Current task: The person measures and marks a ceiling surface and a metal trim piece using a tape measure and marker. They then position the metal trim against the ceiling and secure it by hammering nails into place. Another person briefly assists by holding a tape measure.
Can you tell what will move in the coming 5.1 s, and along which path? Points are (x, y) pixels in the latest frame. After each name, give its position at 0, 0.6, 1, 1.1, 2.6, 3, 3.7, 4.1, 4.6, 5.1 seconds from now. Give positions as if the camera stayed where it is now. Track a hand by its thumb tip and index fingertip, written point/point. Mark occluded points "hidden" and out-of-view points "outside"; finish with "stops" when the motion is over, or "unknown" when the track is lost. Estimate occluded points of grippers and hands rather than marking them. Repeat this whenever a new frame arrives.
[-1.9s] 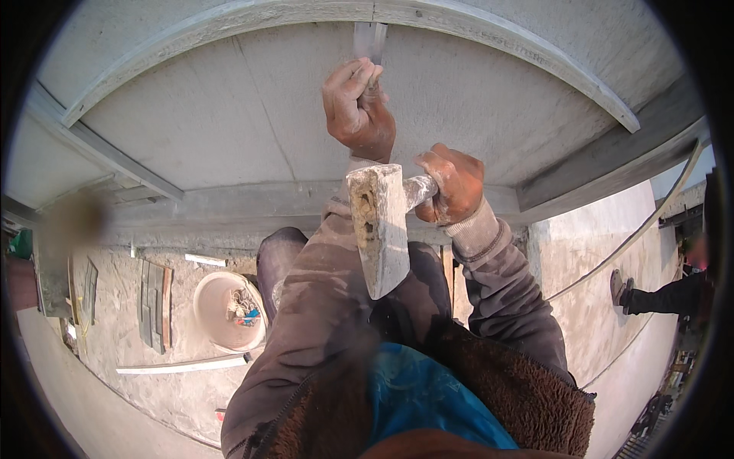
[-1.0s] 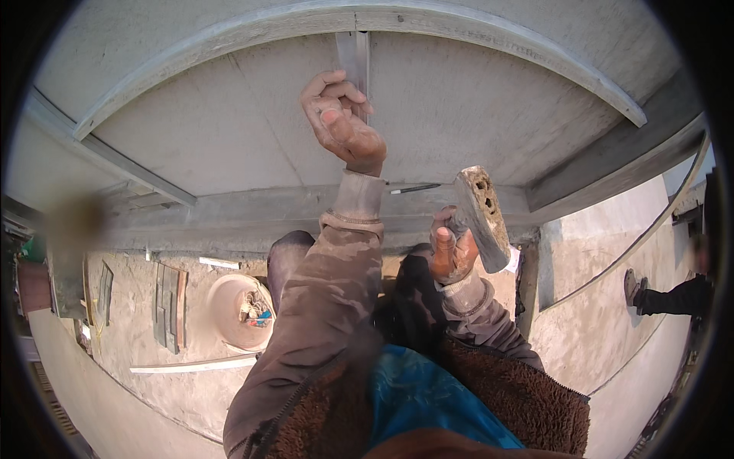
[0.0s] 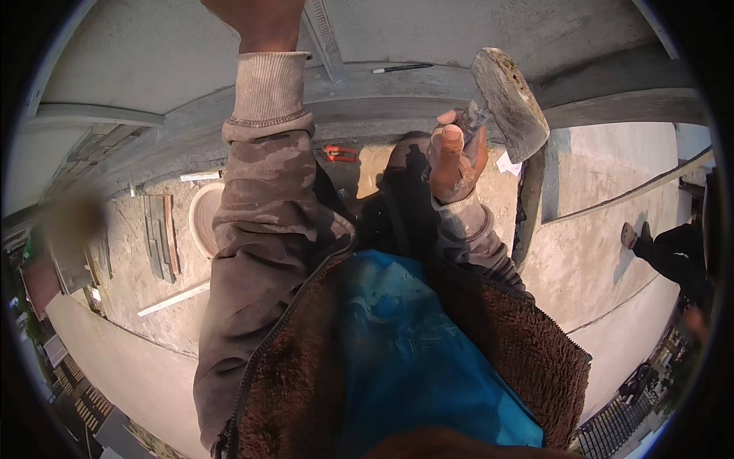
dusty hatchet hammer: (482, 117) (390, 107) (370, 93) (367, 99) (412, 108) (408, 112) (411, 114) (425, 98) (406, 28) (376, 89)
short ribbed metal trim: (320, 29) (325, 43) (332, 39) (328, 40) outside outside outside outside (329, 45) (325, 50)
right hand: (446, 129)/(444, 122) (393, 125)/(405, 116) (370, 106)/(377, 91) (369, 106)/(375, 90) (407, 123)/(415, 114) (403, 126)/(411, 117) (405, 128)/(412, 120) (402, 115)/(414, 114) (367, 28)/(383, 21) (372, 96)/(365, 111)

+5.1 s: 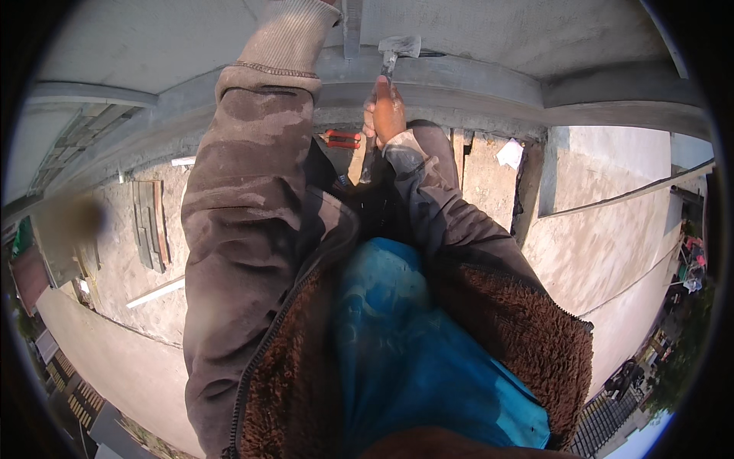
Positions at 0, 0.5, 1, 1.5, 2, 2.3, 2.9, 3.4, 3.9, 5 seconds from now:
dusty hatchet hammer: (387, 71) (372, 74) (373, 71) (380, 74) outside outside outside outside (436, 150) (415, 148)
short ribbed metal trim: (352, 23) (353, 24) (353, 21) outside outside outside outside outside outside outside
right hand: (383, 78)/(373, 93) (371, 79)/(362, 95) (370, 77)/(361, 93) (381, 77)/(370, 94) outside/(397, 11) outside outside outside (422, 157)/(426, 158) (405, 161)/(413, 165)

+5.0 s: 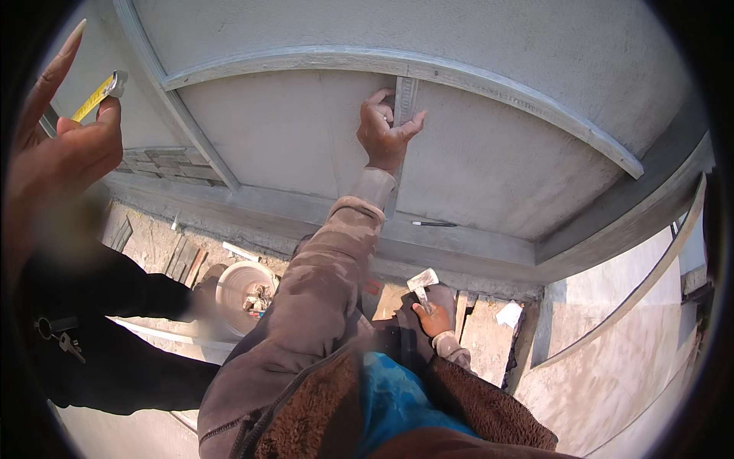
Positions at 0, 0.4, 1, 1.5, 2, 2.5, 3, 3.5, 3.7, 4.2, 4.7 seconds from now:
short ribbed metal trim: (403, 117) (397, 116) (390, 153) (396, 156) (402, 114) (407, 114) (414, 114) (414, 111) (416, 106) (420, 104) (423, 101)
left hand: (424, 116)/(387, 112) (413, 118)/(382, 112) (395, 113)/(371, 108) (398, 112)/(375, 107) (416, 116)/(386, 105) (420, 117)/(390, 94) (422, 120)/(395, 105) (424, 117)/(398, 101) (423, 117)/(399, 105) (429, 114)/(404, 114) (429, 115)/(405, 113)
right hand: (413, 305)/(420, 311) (409, 305)/(416, 311) (408, 303)/(412, 307) (407, 303)/(412, 308) (414, 302)/(422, 311) (418, 302)/(425, 308) (420, 302)/(426, 308) (420, 301)/(427, 310) (421, 302)/(428, 306) (422, 300)/(428, 301) (424, 300)/(430, 298)

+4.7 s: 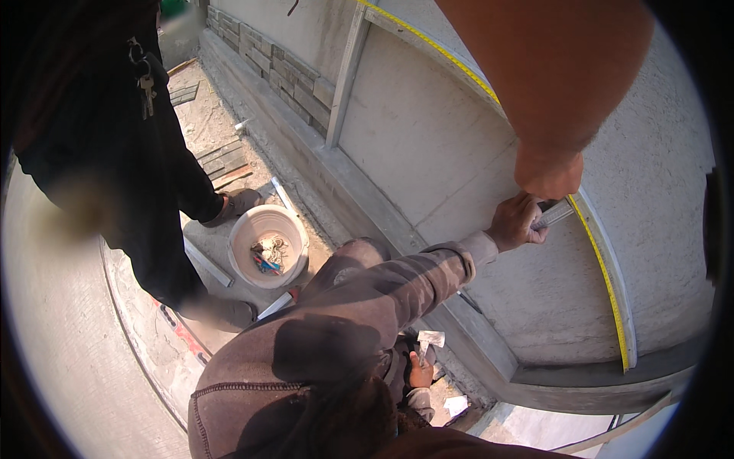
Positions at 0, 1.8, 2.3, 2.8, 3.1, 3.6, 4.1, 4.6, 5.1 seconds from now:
dusty hatchet hammer: (423, 351) (414, 355) (434, 346) (515, 268) (511, 264) stops
short ribbed metal trim: (548, 218) (528, 221) (528, 216) (528, 219) (521, 218) (507, 229) (478, 254) (497, 236) (506, 228)
left hand: (542, 229)/(533, 216) (534, 226)/(521, 211) (536, 223)/(523, 207) (538, 224)/(524, 207) (529, 217)/(518, 206) (482, 201)/(491, 211) (396, 231)/(404, 218) (374, 260)/(375, 257) (523, 216)/(516, 204)
right hand: (411, 352)/(414, 353) (404, 353)/(401, 362) (425, 341)/(425, 347) (495, 247)/(504, 254) stops

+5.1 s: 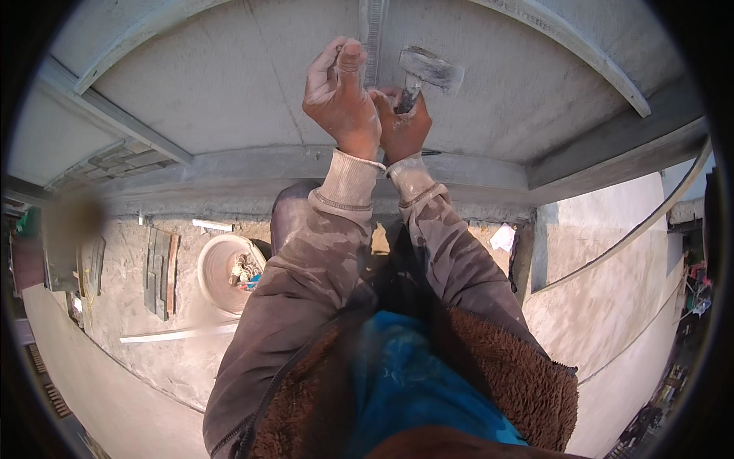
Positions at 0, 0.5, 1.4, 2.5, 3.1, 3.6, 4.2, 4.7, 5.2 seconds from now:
dusty hatchet hammer: (409, 95) (412, 98) (423, 190) (419, 243) (419, 244) (418, 244) (420, 244) (439, 199) (412, 88)
short ribbed metal trim: (372, 69) (374, 68) (370, 61) (375, 56) (378, 53) (377, 50) (377, 51) (363, 59) (369, 69)
left hand: (352, 50)/(339, 45) (328, 56)/(322, 53) (369, 56)/(342, 64) (380, 57)/(347, 70) (379, 55)/(347, 66) (381, 55)/(352, 58) (380, 55)/(352, 57) (373, 56)/(340, 62) (372, 56)/(338, 63)
right hand: (373, 93)/(389, 93) (375, 95)/(390, 94) (404, 196)/(409, 191) (406, 250)/(413, 251) (404, 251)/(412, 251) (406, 251)/(412, 249) (407, 250)/(413, 249) (413, 202)/(428, 210) (368, 85)/(392, 82)

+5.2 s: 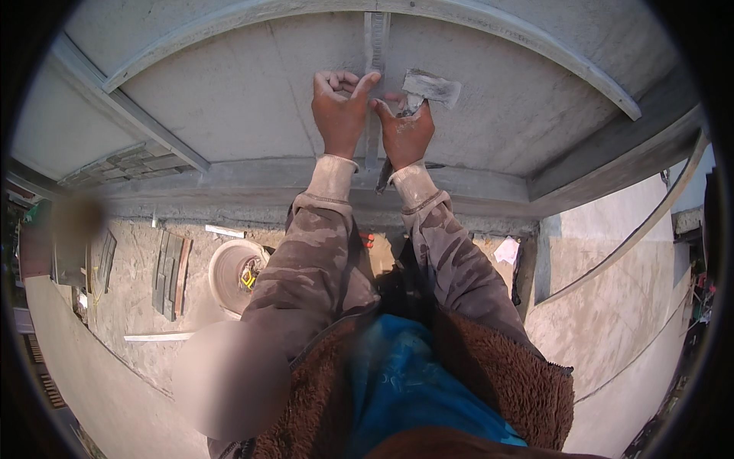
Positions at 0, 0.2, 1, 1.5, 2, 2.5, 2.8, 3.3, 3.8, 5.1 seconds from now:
dusty hatchet hammer: (413, 104) (412, 105) (410, 108) (411, 111) (481, 147) (429, 131) (410, 114) (418, 123) (422, 133) (416, 100)
short ribbed metal trim: (374, 87) (375, 87) (379, 70) (379, 52) (378, 45) stops
small nail: hidden hidden (358, 56) (373, 51) hidden hidden hidden hidden hidden hidden
left hand: (376, 75)/(346, 82) (337, 86)/(331, 96) (364, 57)/(356, 53) (368, 61)/(361, 55) (377, 69)/(369, 63) (386, 68)/(375, 63) (374, 64)/(375, 65) (386, 61)/(381, 62) (385, 63)/(370, 61) (390, 60)/(377, 59)
right hand: (373, 102)/(395, 99) (373, 103)/(394, 102) (378, 106)/(393, 101) (385, 108)/(396, 104) (457, 162)/(466, 141) (429, 154)/(443, 131) (417, 136)/(428, 111) (418, 143)/(431, 121) (418, 130)/(430, 110) (418, 119)/(428, 98)

